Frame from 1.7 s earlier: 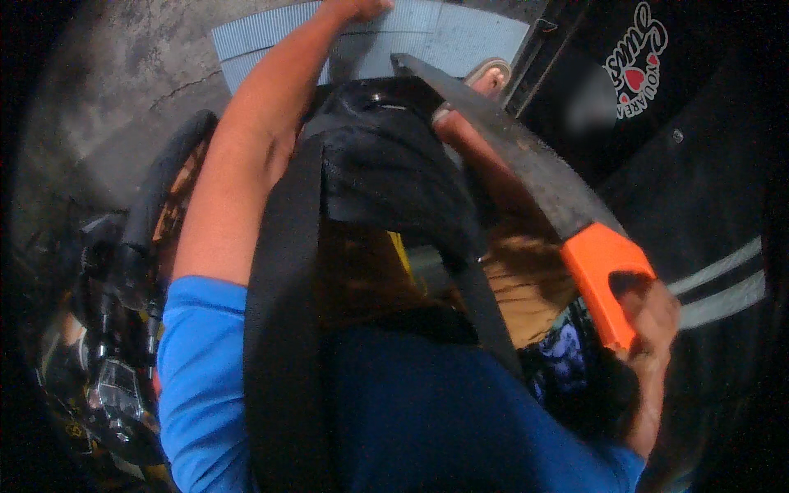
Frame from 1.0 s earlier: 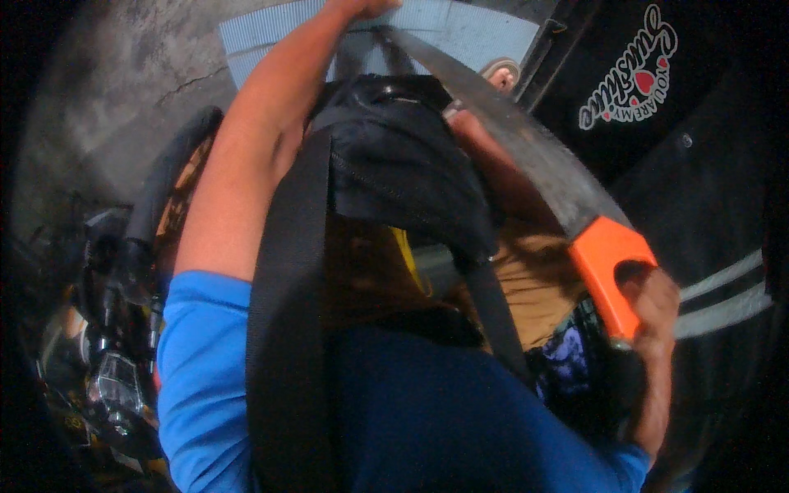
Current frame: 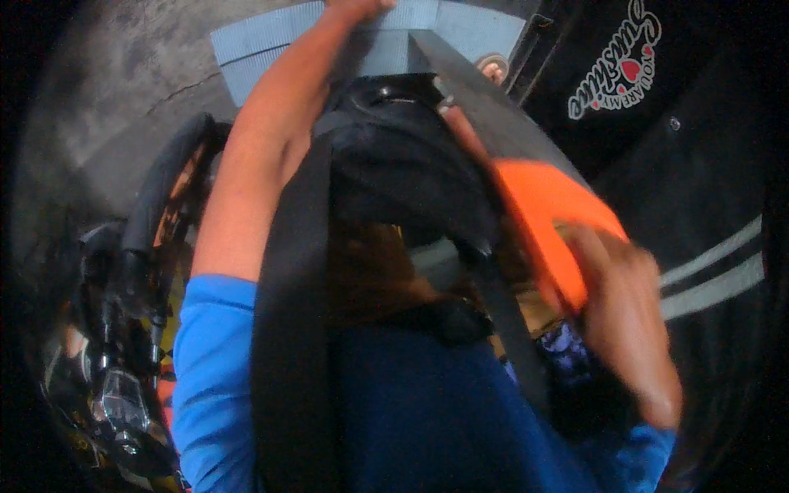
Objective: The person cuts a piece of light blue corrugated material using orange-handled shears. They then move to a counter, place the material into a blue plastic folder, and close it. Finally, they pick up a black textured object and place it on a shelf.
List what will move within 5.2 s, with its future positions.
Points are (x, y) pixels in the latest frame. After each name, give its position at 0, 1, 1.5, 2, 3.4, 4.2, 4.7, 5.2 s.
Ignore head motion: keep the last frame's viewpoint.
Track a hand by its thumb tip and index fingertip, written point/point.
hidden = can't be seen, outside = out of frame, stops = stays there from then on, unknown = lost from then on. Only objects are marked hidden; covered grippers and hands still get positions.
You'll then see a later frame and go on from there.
hand saw with orange handle: (518, 148) (550, 185) (561, 210) (627, 218) outside hidden hidden hidden
light blue corrugated strip: (308, 22) (263, 59) (247, 86) (122, 150) (85, 125) hidden hidden hidden
notched light blue corrugated sheet: (394, 52) (401, 52) (412, 59) (160, 66) (101, 64) hidden hidden hidden
left hand: (391, 3)/outside (290, 60)/(282, 34) (292, 80)/(279, 51) (121, 130)/(107, 121) (81, 144)/(83, 146) unknown
right hand: (559, 275)/(566, 229) (582, 303)/(593, 296) (573, 330)/(588, 315) (606, 303)/(620, 295) (679, 135)/(678, 99) unknown

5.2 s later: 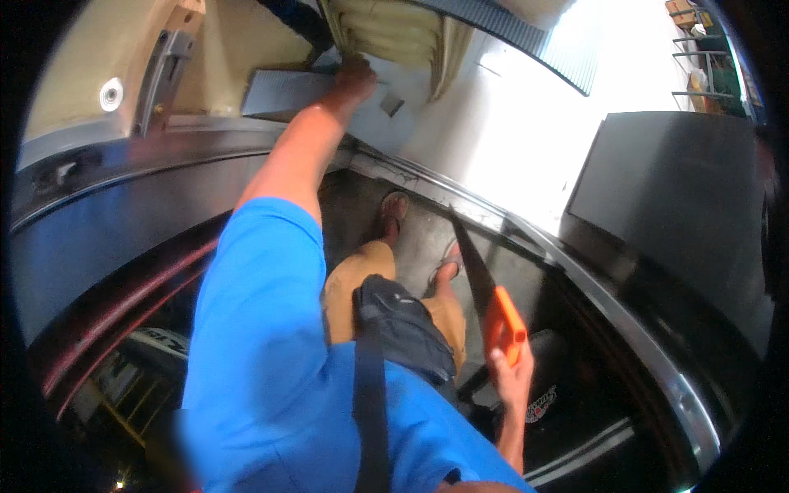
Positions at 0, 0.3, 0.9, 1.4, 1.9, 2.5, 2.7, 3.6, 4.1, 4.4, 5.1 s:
hand saw with orange handle: (486, 290) (494, 242) (570, 198) (466, 165) (505, 257) (487, 133) (444, 98) (313, 47) (347, 46) (306, 28) (264, 79)
light blue corrugated strip: (320, 92) (329, 103) (343, 225) (324, 265) (332, 262) (373, 226) (345, 255) (343, 240) (335, 230) (336, 219) (332, 225)
notched light blue corrugated sheet: (364, 121) (345, 114) stops
left hand: (363, 80)/(364, 78) (396, 107)/(392, 106) (359, 191)/(351, 195) (334, 248)/(325, 247) (346, 232)/(339, 234) (376, 201)/(368, 203) (344, 227)/(342, 230) (360, 191)/(361, 191) (324, 193)/(332, 196) (326, 188)/(331, 184) (331, 192)/(325, 197)
right hand: (495, 351)/(504, 334) (504, 303)/(513, 286) (487, 279)/(508, 247) (418, 267)/(429, 234) (464, 358)/(467, 338) (489, 218)/(485, 205) (446, 184)/(438, 168) (298, 143)/(297, 127) (346, 130)/(346, 117) (301, 85)/(300, 68) unknown

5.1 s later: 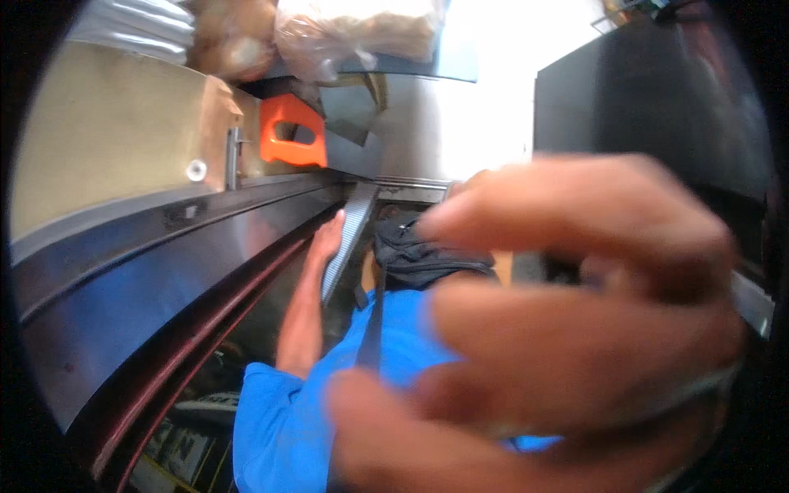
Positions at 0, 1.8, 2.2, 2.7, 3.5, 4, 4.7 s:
light blue corrugated strip: (348, 237) (250, 323) (362, 332) (361, 306) (352, 315) (268, 367) (360, 313)
left hand: (341, 212)/(337, 219) (247, 376)/(249, 329) (316, 405)/(314, 391) (338, 387)/(333, 374) (316, 378)/(318, 385) (357, 307)/(344, 292) (328, 443)/(323, 433)
right hand: (408, 408)/(353, 423) (374, 224)/(305, 242) (407, 266)/(365, 268) (382, 291)/(349, 295) (363, 302)/(329, 311) (276, 357)/(253, 347) (372, 263)/(342, 278)

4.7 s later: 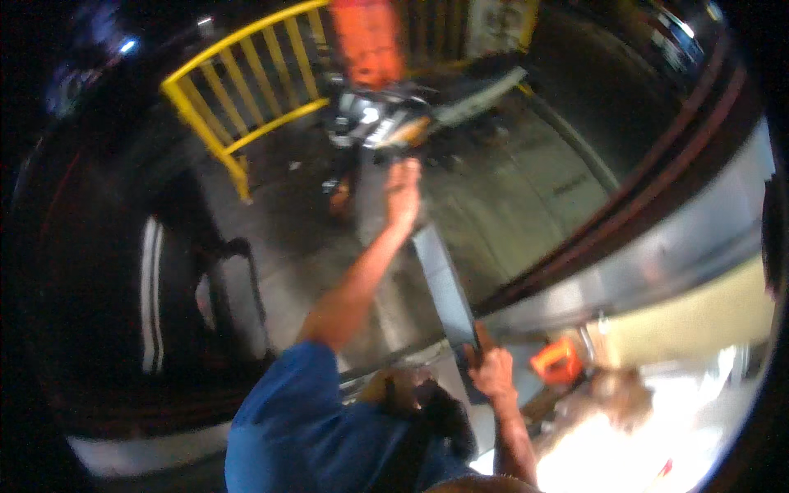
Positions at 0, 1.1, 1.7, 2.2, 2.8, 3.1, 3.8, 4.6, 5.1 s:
light blue corrugated strip: (449, 306) hidden outside outside outside outside hidden hidden hidden

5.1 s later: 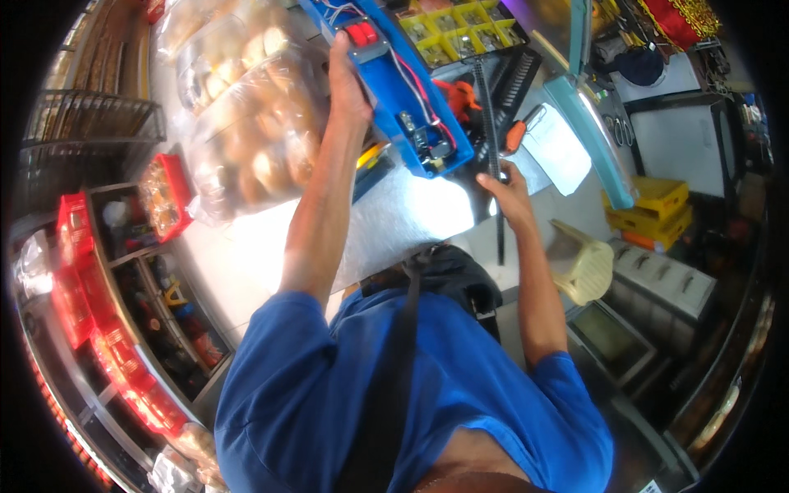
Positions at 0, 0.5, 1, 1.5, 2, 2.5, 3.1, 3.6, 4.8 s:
light blue corrugated strip: (493, 154) (486, 138) (483, 101) (436, 81) (424, 70) (435, 72) (442, 75) (454, 75) (472, 143)
blue heat sealer body: (392, 84) (355, 75) (385, 83) (381, 85) (383, 81) (390, 80) (395, 85) (408, 94) (430, 152)
left hand: (334, 36)/(370, 30) (298, 48)/(327, 33) (317, 64)/(352, 46) (363, 64)/(398, 54) (376, 68)/(411, 57) (394, 74)/(401, 57) (408, 79)/(403, 56) (411, 69)/(403, 50) (439, 64)/(435, 52)
right hand: (478, 176)/(491, 164) (469, 154)/(490, 148) (469, 131)/(509, 92) (431, 132)/(465, 68) (422, 125)/(447, 64) (420, 118)/(454, 66) (436, 122)/(460, 71) (438, 112)/(469, 67) (457, 69)/(490, 47)

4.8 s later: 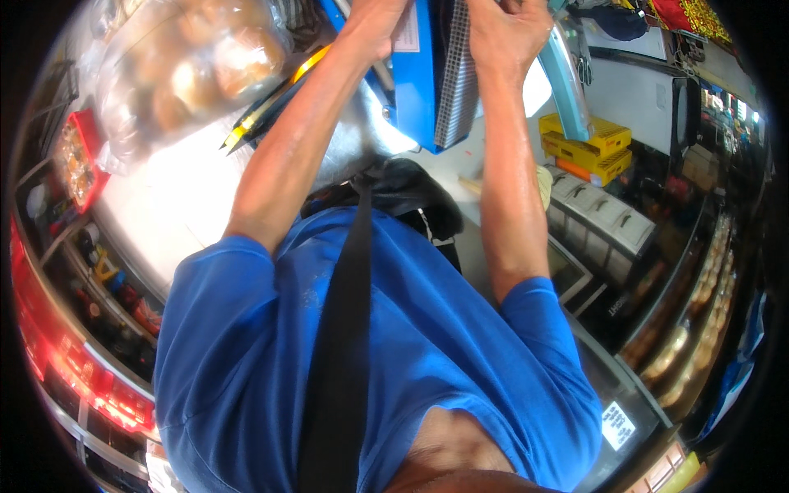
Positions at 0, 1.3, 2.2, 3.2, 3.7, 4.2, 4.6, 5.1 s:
light blue corrugated strip: (460, 49) outside outside (333, 29) (336, 11) (337, 17) (340, 28) (378, 14)
blue heat sealer body: (417, 49) outside outside (360, 2) outside outside (373, 12) (385, 10)
left hand: outside outside outside outside (380, 5)/outside (382, 4)/outside outside outside
right hand: outside (404, 37)/outside (378, 37)/outside (368, 85)/(377, 33) (382, 84)/(385, 29) (376, 85)/(384, 30) (405, 103)/(398, 48) (430, 103)/(409, 42)

